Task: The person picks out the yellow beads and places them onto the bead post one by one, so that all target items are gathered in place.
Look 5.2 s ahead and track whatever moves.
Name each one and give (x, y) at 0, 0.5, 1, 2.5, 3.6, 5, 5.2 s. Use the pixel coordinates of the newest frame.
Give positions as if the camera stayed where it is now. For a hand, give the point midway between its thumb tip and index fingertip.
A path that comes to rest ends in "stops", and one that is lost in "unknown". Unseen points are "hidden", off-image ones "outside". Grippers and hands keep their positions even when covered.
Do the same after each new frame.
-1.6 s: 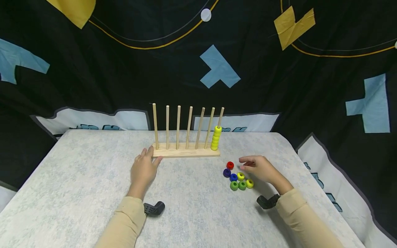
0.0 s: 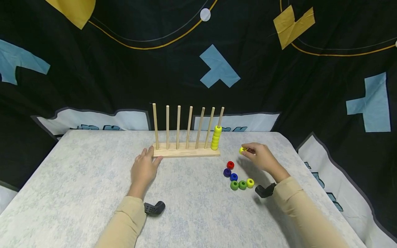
yellow bead: (243, 150) (238, 118) (230, 105) (219, 124) stops
yellow bead: (250, 183) (250, 183) (250, 183) (250, 183) (250, 182) (245, 142) (243, 129)
right hand: (236, 150) (232, 118) (226, 105) (226, 125) (240, 177) (236, 142) (234, 129)

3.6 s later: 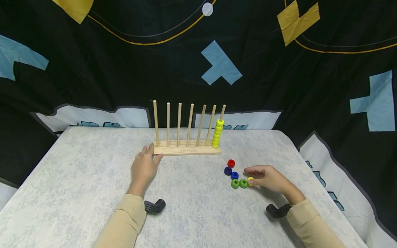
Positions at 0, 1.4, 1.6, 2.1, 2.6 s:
yellow bead: (251, 181) (247, 141) (245, 127) (231, 103) hidden
right hand: (240, 175) (238, 141) (235, 128) (223, 102) unknown

